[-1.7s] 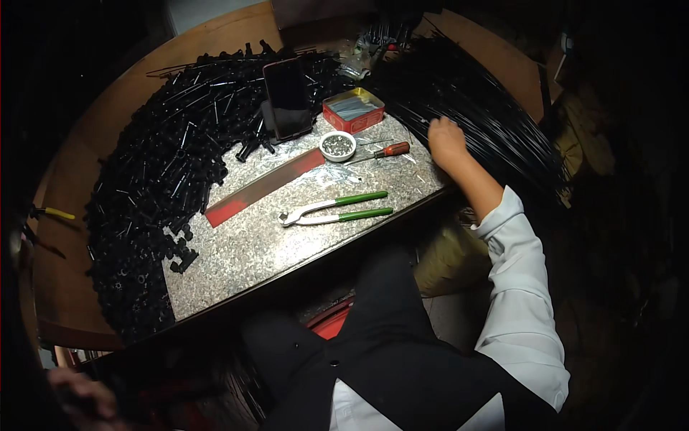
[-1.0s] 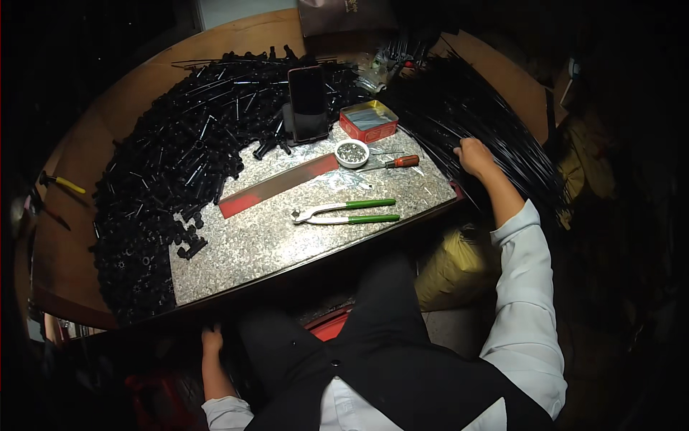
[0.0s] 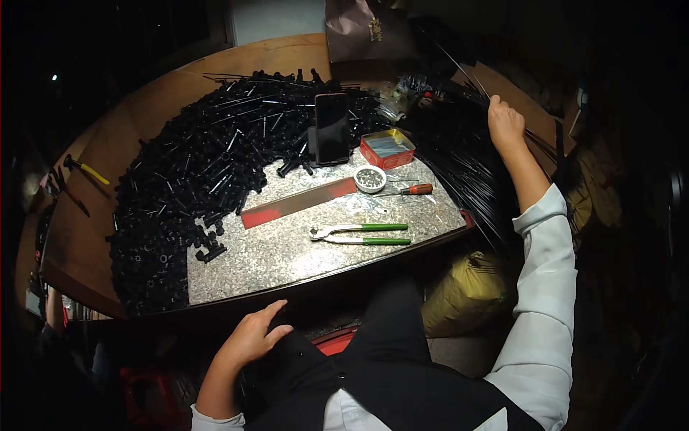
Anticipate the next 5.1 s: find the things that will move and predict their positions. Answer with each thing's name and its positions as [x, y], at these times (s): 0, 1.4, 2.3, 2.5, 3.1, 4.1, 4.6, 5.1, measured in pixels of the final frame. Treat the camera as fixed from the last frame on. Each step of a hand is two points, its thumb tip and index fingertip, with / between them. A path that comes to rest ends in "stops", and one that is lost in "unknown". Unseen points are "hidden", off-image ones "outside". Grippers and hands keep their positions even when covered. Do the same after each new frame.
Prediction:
bundle of black umbrella ribs: [490, 102] [261, 175] [249, 215] [256, 228] [277, 208] [289, 265] [303, 258] [298, 254]
left hand: [290, 330]/[284, 302] [227, 242]/[230, 191] [277, 211]/[207, 173] [228, 191]/[215, 179] [263, 169]/[261, 160] [295, 297]/[303, 257] [323, 296]/[326, 265] [322, 300]/[304, 246]
right hand: [494, 108]/[499, 107] [297, 173]/[318, 181] [265, 249]/[267, 229] [307, 277]/[302, 258] [343, 263]/[322, 242] [329, 305]/[333, 304] [338, 305]/[335, 295] [378, 200]/[372, 192]

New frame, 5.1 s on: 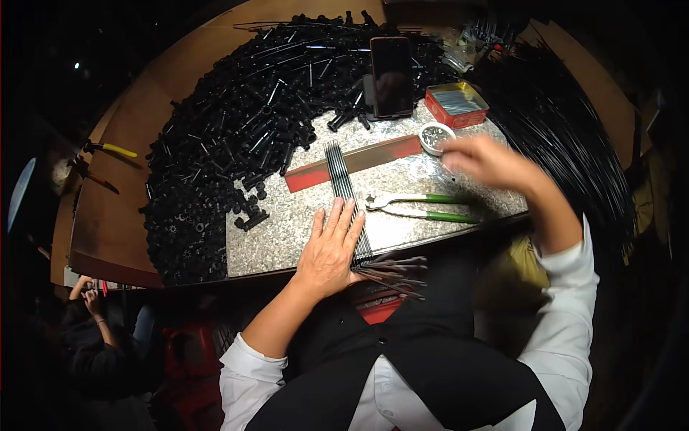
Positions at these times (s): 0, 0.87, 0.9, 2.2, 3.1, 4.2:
left hand: [374, 274]/[359, 214] [385, 265]/[369, 205] [385, 265]/[369, 205] [378, 270]/[362, 210] unknown
right hand: [449, 168]/[442, 156] [467, 94]/[467, 93] [468, 92]/[467, 90] [369, 140]/[366, 137] stops

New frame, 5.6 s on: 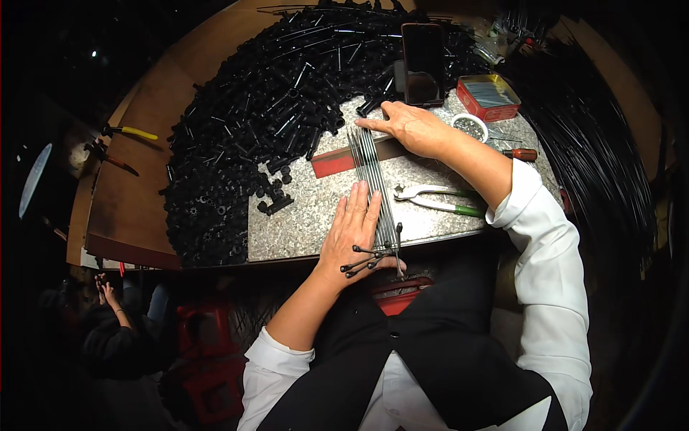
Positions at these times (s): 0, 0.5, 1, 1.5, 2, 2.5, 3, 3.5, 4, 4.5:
right hand: [392, 126]/[358, 120] [387, 128]/[361, 125] [385, 130]/[363, 124] [393, 129]/[370, 120] [402, 123]/[367, 112] [499, 90]/[495, 89] [494, 83]/[494, 81] [444, 94]/[431, 86] [406, 124]/[394, 118] [403, 124]/[393, 118]

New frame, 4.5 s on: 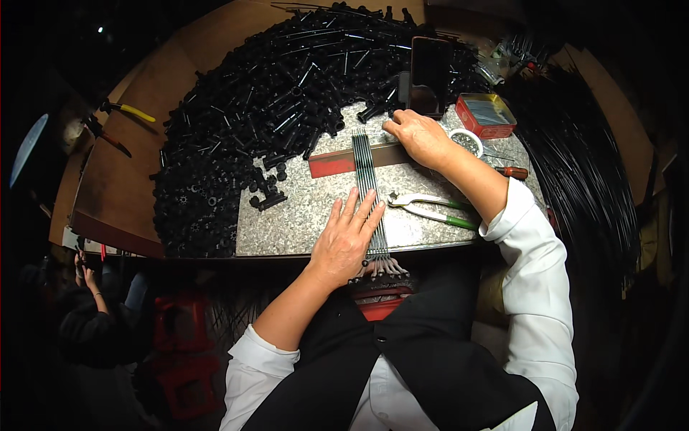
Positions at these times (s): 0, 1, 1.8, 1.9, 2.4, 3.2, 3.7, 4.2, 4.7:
bundle of black umbrella ribs: [371, 210] [371, 209] [371, 210] [371, 209] [373, 209] [375, 209] [376, 208] [356, 213] [339, 234]
left hand: [372, 253]/[382, 203] [363, 235]/[382, 203] [390, 261]/[380, 203] [391, 261]/[379, 202] unknown
right hand: [402, 133]/[392, 126] [391, 132]/[383, 126] [389, 133]/[381, 127] [388, 132]/[383, 128] [387, 134]/[377, 126] [485, 102]/[479, 96] [498, 110]/[496, 110] [499, 104]/[498, 106] [498, 111]/[495, 109]

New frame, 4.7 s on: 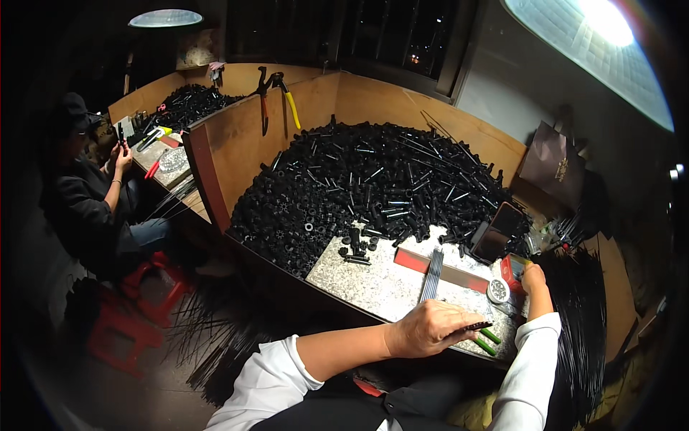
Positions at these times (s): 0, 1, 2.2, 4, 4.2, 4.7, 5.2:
bundle of black umbrella ribs: [431, 302] [453, 300] [462, 310] [406, 277] [416, 320] [490, 305] [463, 314]
thin metal wire: hidden [481, 300] [494, 314] hidden hidden hidden hidden
left hand: [475, 335]/[485, 318] [463, 304]/[469, 296] [474, 321]/[482, 312] [427, 263]/[422, 269] [389, 274]/[392, 277] [415, 346]/[422, 348] [443, 319]/[450, 298]
right hand: [527, 274]/[525, 272] [505, 322]/[495, 299] [514, 328]/[510, 314] [505, 296]/[497, 279] [406, 353]/[395, 339] [502, 290]/[479, 294] [427, 341]/[424, 332]

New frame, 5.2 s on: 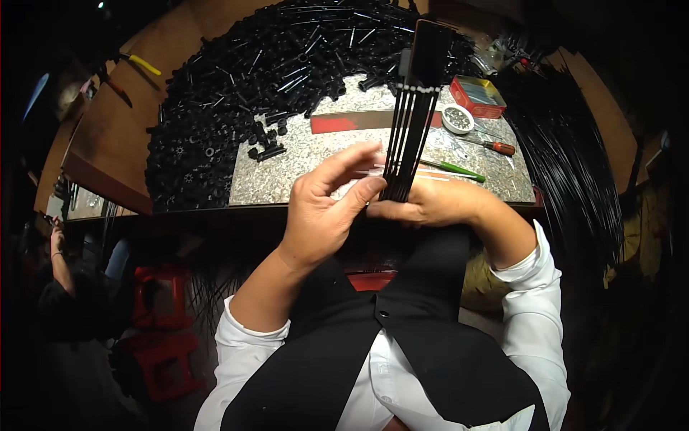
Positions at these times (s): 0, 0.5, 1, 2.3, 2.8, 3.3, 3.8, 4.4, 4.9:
bundle of black umbrella ribs: [404, 162] [394, 196] [385, 212] [375, 230] [375, 219] [374, 226] [373, 220] stops
black plastic umbrella runner: hidden hidden hidden hidden [311, 116] [342, 144] [339, 154] [346, 158] [350, 161]
left hand: [374, 179]/[372, 148] [368, 192]/[368, 175] [405, 191]/[403, 131] [262, 112]/[263, 110] [318, 117]/[317, 99] [341, 137]/[344, 123] [339, 151]/[343, 136] [339, 154]/[345, 137] [343, 159]/[350, 142]
right hand: [374, 213]/[369, 202] [370, 231]/[367, 225] [385, 239]/[366, 230] [370, 204]/[368, 214] [372, 195]/[368, 207] [367, 202]/[365, 210] [367, 198]/[364, 205] [364, 198]/[359, 208] [362, 197]/[358, 207]

